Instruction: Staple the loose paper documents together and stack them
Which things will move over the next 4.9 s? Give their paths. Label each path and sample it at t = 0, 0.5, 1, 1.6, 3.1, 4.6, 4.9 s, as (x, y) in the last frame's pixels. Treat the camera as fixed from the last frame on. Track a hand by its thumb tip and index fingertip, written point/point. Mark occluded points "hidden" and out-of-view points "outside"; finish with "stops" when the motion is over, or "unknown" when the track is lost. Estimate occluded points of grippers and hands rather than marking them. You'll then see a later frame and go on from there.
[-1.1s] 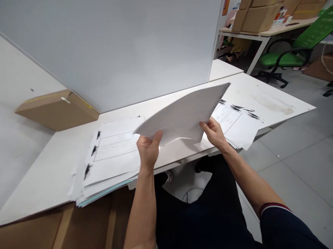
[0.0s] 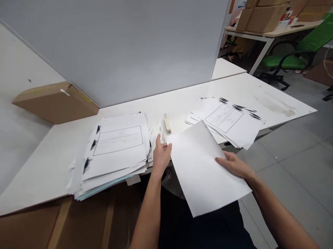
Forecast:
blank white paper set: (206, 168) (206, 164) (206, 162) (205, 159) (108, 150) stops
paper set with printed border: (226, 119) (226, 119) (226, 119) (226, 119) (226, 119) (219, 115) (213, 119)
left hand: (171, 143)/(159, 135) (170, 139)/(162, 129) (169, 137)/(164, 126) (167, 136)/(166, 127) unknown
right hand: (216, 158)/(212, 157) (215, 152)/(212, 153) (215, 151)/(211, 152) (214, 150)/(212, 152) (150, 134)/(155, 135) (224, 123)/(224, 125) (219, 128)/(224, 132)

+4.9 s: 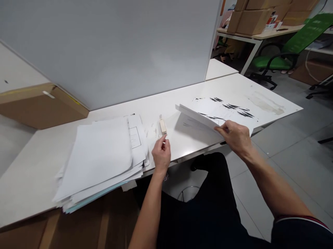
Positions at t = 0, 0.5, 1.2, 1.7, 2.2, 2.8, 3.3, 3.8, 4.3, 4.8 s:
paper set with printed border: (208, 119) (191, 139) (179, 141) (181, 147) (182, 143) (193, 143) (183, 146) (184, 150) (184, 110) (175, 114)
printed papers with black smudges: hidden hidden hidden (210, 122) (215, 113) stops
left hand: (168, 140)/(165, 134) (175, 145)/(176, 143) (162, 148)/(152, 144) (157, 143)/(159, 145) (163, 142)/(158, 146) (154, 141)/(152, 144) (154, 141)/(158, 143) (157, 142)/(159, 143) (154, 135)/(144, 125) (155, 131)/(152, 124)
right hand: (215, 128)/(220, 132) (187, 161)/(192, 162) (201, 127)/(204, 131) (223, 107)/(222, 110) (202, 131)/(202, 127) (218, 125)/(224, 131) (196, 127)/(204, 131) (197, 130)/(201, 128) (207, 116)/(204, 112) (196, 122)/(194, 115)

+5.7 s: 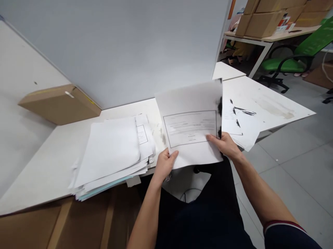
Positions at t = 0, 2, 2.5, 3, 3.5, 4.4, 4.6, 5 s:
paper set with printed border: (191, 124) (208, 152) (107, 145) (112, 149) stops
printed papers with black smudges: (231, 118) (231, 118) (231, 118) (231, 118) (219, 118) (195, 136) stops
right hand: (206, 136)/(204, 136) (227, 143)/(222, 139) (133, 133)/(136, 136) (169, 134)/(168, 133) (208, 129)/(208, 131) (225, 133)/(227, 130) (223, 134)/(225, 134) (229, 128)/(228, 132)

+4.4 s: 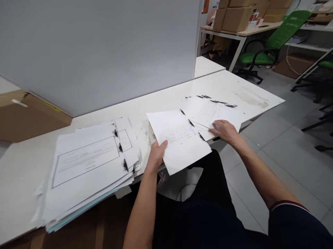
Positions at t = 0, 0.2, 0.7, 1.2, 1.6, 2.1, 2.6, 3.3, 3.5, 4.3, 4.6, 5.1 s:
printed papers with black smudges: (178, 138) (178, 139) (177, 137) (177, 138) (177, 138) (177, 138) (179, 138) (177, 132) (174, 113) (164, 110) (167, 114) (160, 109)
single printed sheet: (214, 114) (214, 114) (213, 113) (213, 114) (213, 114) (208, 112) (182, 136) hidden hidden hidden hidden hidden
left hand: (169, 140)/(169, 137) (168, 140)/(169, 137) (168, 140)/(169, 137) (168, 139)/(169, 137) (168, 140)/(168, 137) (168, 139)/(168, 136) (159, 134)/(167, 136) (163, 137)/(166, 133) (155, 133)/(157, 126) (144, 136)/(139, 123) (144, 132)/(139, 118) (135, 130)/(133, 118)
right hand: (210, 129)/(212, 125) (209, 129)/(211, 129) (214, 123)/(214, 127) (210, 124)/(211, 128) (206, 125)/(207, 126) (212, 111)/(211, 116) (165, 142)/(167, 146) (198, 123)/(200, 117) (202, 112)/(201, 111) (194, 114)/(193, 114) (193, 114)/(191, 112) (191, 122)/(187, 119)

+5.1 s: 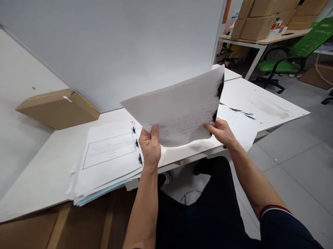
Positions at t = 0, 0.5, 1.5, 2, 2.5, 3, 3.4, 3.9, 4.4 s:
printed papers with black smudges: (180, 111) (202, 168) (199, 162) (138, 152) (106, 159) stops
blank white paper set: (239, 124) (239, 124) (239, 124) (239, 124) (239, 124) (227, 119) (221, 117) (196, 117) (213, 126)
left hand: (157, 127)/(155, 117) (171, 150)/(163, 141) (164, 143)/(167, 133) unknown
right hand: (205, 125)/(201, 122) (215, 158)/(215, 161) (212, 154)/(210, 155) (166, 136)/(166, 138) (146, 137)/(152, 139) (220, 130)/(222, 131) (223, 118)/(221, 119) (219, 125)/(229, 130) (232, 125)/(243, 130)

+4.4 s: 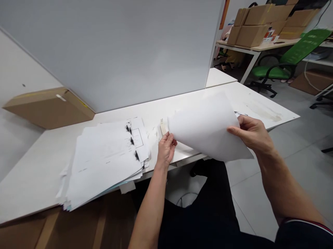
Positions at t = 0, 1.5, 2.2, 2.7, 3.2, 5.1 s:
blank white paper set: (209, 128) (165, 110) (169, 119) (176, 132) (182, 130) (200, 161)
left hand: (174, 134)/(173, 132) (140, 134)/(134, 133) (148, 131)/(148, 127) (155, 143)/(140, 134) (154, 143)/(153, 142) (167, 144)/(163, 133)
right hand: (227, 127)/(238, 132) (197, 119)/(199, 110) (189, 126)/(187, 121) (207, 122)/(206, 126) (219, 126)/(220, 129) (211, 157)/(209, 158)

